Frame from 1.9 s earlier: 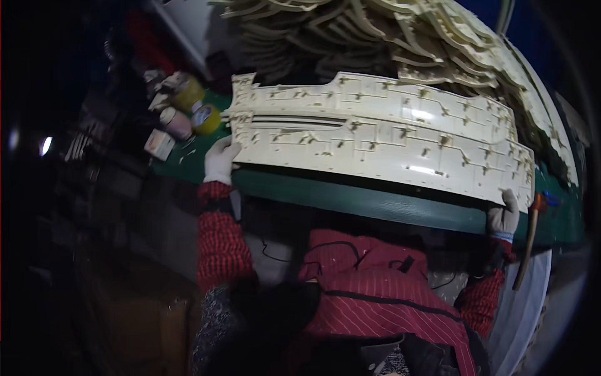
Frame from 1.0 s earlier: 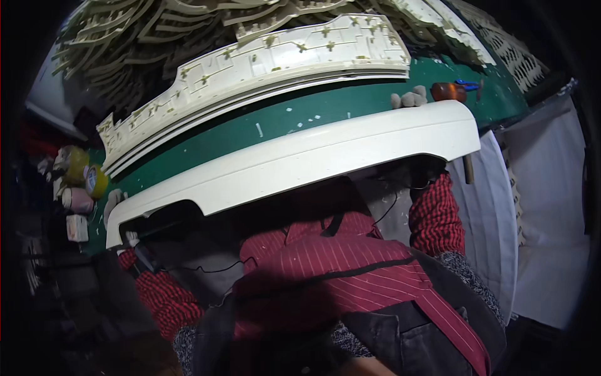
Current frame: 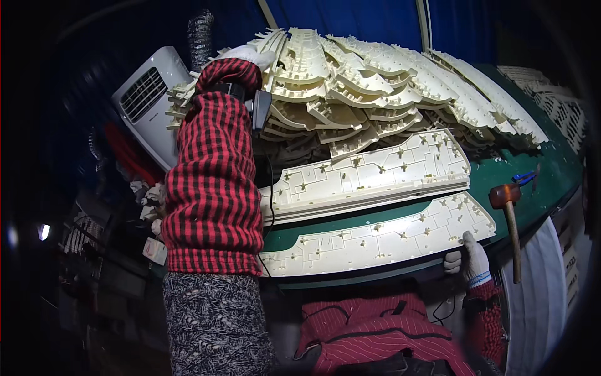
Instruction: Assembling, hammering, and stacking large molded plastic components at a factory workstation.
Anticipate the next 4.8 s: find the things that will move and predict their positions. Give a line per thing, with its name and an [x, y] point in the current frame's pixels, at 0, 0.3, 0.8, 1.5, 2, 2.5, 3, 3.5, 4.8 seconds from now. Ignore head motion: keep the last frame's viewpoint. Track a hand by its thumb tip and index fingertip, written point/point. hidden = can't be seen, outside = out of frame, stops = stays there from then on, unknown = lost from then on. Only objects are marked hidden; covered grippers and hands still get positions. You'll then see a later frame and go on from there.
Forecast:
wide cream molded plastic panel: [357, 246] [356, 249] [356, 244] [350, 245] [350, 245] [346, 247] [349, 244] [367, 240] [366, 230]
narrow cream plastic strip with tabs: hidden [261, 38] [277, 42] [263, 91] [326, 291] [322, 276] [349, 270] [384, 263] [377, 259]
orange mallet with wooden handle: [510, 216] [510, 216] [510, 216] [510, 216] [510, 216] [510, 216] [510, 216] [510, 216] [476, 260]
left hand: [265, 55]/[248, 49] [231, 36]/[229, 34] [280, 55]/[266, 51] [206, 198]/[201, 162] [277, 302]/[271, 279] [289, 289]/[275, 268] [320, 284]/[304, 231] [317, 283]/[300, 231] [337, 273]/[325, 225]
right hand: [468, 229]/[454, 242] [468, 231]/[455, 244] [468, 230]/[457, 241] [475, 248]/[489, 219] [444, 259]/[437, 243] [392, 272]/[391, 252] [385, 277]/[385, 254] [434, 255]/[445, 233] [449, 278]/[458, 262]

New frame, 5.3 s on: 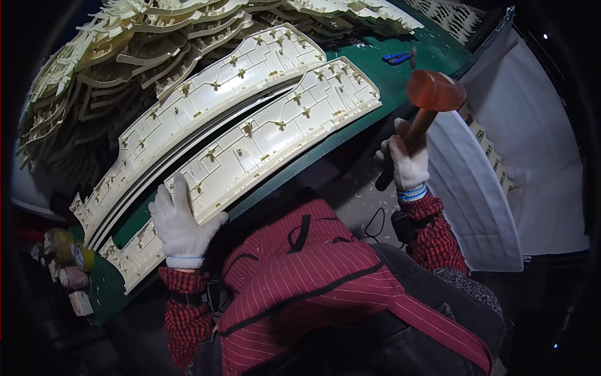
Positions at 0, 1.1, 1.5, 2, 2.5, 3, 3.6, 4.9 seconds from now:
wide cream molded plastic panel: [239, 158] [232, 166] [227, 169] [224, 166] [226, 168] [225, 183] [230, 191] [175, 114]
narrow cream plastic strip with tabs: [252, 180] [216, 206] [210, 213] [195, 226] [199, 222] [216, 214] [222, 216] hidden
orange mallet with wooden handle: [423, 118] [299, 164] [287, 147] [253, 183] [258, 177] [395, 91] [401, 104] [401, 104]
left hand: [218, 219]/[177, 175] [208, 233]/[182, 208] [197, 239]/[174, 217] [173, 228]/[153, 211] [190, 223]/[166, 209] [185, 253]/[168, 231] [178, 263]/[164, 235] [215, 214]/[191, 202]
right hand: [390, 141]/[395, 129] [313, 199]/[314, 177] [278, 190]/[276, 167] [282, 209]/[275, 186] [284, 209]/[280, 186] [393, 110]/[400, 102] [314, 157]/[303, 135] outside

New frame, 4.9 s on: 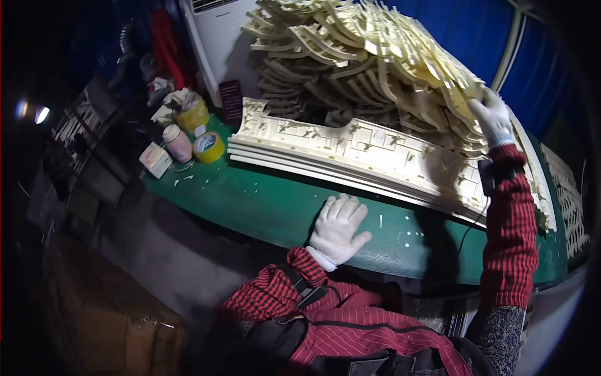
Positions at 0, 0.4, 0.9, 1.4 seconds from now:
long cream molded plastic panel: [465, 80] [483, 78] [439, 121] [438, 218]
left hand: [366, 234]/[363, 209] [368, 234]/[365, 209] [422, 235]/[423, 207] [273, 256]/[278, 244]
right hand: [473, 100]/[477, 93] [519, 101]/[516, 101] [429, 242]/[442, 203] [506, 210]/[497, 194]

